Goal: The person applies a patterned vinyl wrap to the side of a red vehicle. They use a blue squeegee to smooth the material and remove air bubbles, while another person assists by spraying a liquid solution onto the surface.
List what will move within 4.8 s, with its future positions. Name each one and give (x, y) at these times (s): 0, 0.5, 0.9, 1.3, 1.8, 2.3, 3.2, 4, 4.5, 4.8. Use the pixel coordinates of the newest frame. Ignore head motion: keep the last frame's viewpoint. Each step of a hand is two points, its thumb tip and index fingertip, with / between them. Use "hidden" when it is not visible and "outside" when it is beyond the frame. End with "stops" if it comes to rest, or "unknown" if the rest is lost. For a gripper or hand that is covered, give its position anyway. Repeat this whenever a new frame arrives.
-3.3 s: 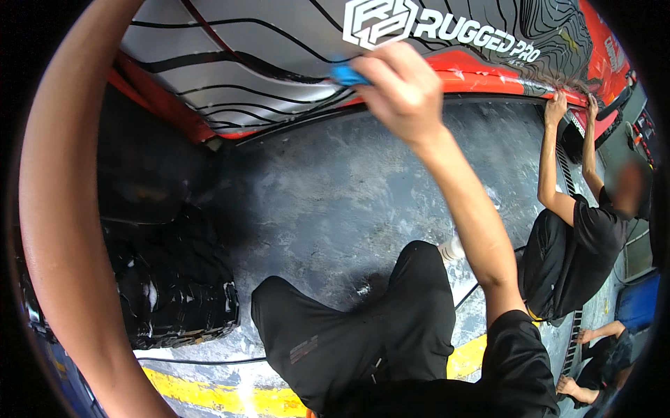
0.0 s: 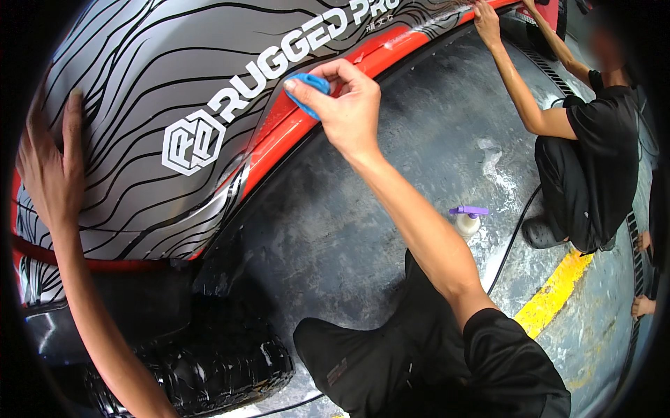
blue squeegee: (308, 91) (325, 82) (285, 100) (305, 80) (305, 83) (303, 86) (279, 107) (297, 90) (303, 88) (314, 83)
right hand: (295, 80)/(312, 77) (300, 74)/(315, 78) (274, 85)/(302, 87) (270, 81)/(298, 85) (266, 84)/(294, 87) (272, 84)/(298, 88) (262, 95)/(284, 98) (288, 75)/(309, 82) stops

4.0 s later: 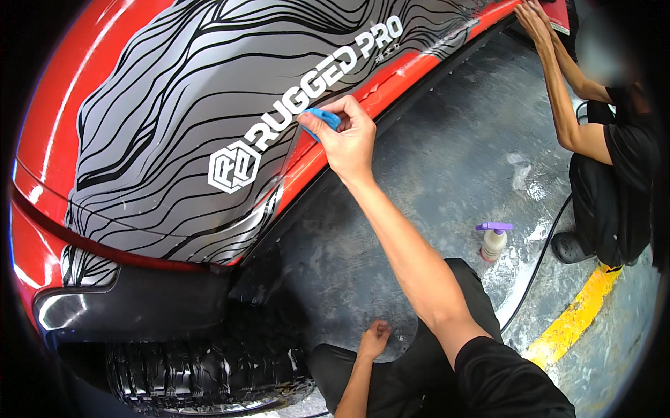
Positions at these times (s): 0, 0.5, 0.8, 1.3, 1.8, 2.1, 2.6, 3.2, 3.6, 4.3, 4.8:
blue squeegee: (320, 121) (326, 118) (335, 114) (313, 120) (319, 112) (339, 101) (334, 92) (329, 93) (329, 86) (310, 89) (275, 97)
right hand: (311, 108)/(331, 113) (310, 110)/(330, 110) (314, 109)/(331, 110) (296, 113)/(319, 114) (306, 102)/(329, 105) (314, 95)/(336, 102) (305, 93)/(330, 93) (303, 95)/(328, 87) (304, 86)/(327, 80) (291, 94)/(317, 86) (253, 105)/(284, 96)

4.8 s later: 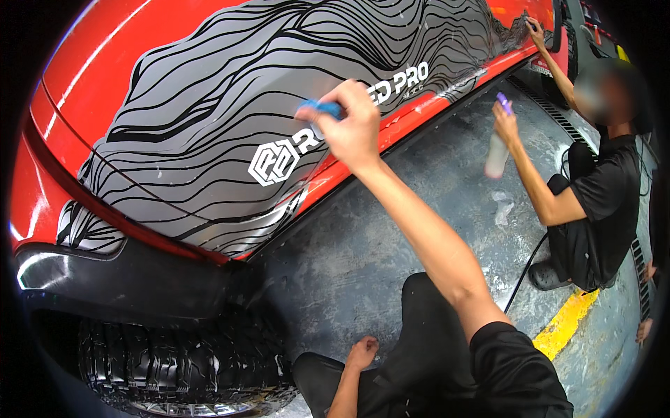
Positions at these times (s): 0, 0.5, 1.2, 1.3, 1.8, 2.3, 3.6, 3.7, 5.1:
blue squeegee: (321, 109) (310, 123) (272, 115) (272, 118) (244, 130) (406, 158) (374, 264) (374, 262) (389, 261)
left hand: (377, 344)/(373, 339) (377, 343)/(374, 339) (379, 342)/(375, 338) (380, 342)/(376, 338) (382, 340)/(379, 335) (304, 279)/(296, 271) (281, 55)/(290, 17) unknown
right hand: (300, 111)/(330, 110) (291, 120)/(318, 116) (250, 128)/(277, 116) (249, 129)/(276, 116) (221, 147)/(244, 130) (384, 152)/(397, 159) (367, 258)/(372, 255) (368, 258)/(371, 256) (384, 249)/(383, 266)

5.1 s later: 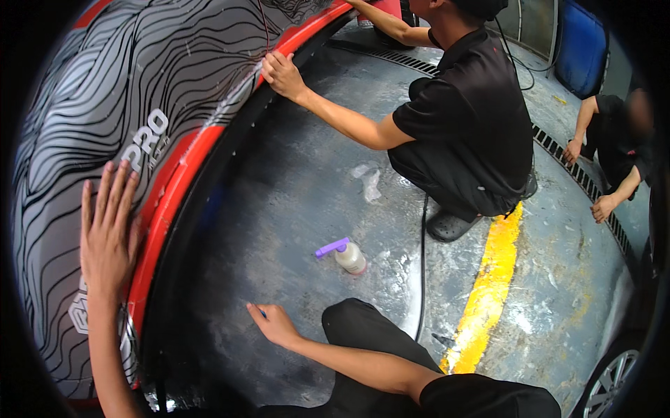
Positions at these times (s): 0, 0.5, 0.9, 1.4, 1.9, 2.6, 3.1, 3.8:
blue squeegee: (262, 312) (270, 318) (264, 320) (272, 312) (278, 305) (279, 306) (276, 306) (273, 307)
left hand: (131, 213)/(133, 167) (159, 242)/(154, 207) outside outside unknown
right hand: (248, 305)/(260, 319) (256, 314)/(265, 319) (249, 316)/(262, 323) (254, 312)/(265, 322) (262, 305)/(271, 315) (265, 303)/(274, 314) (262, 305)/(272, 315) (259, 306)/(270, 317)

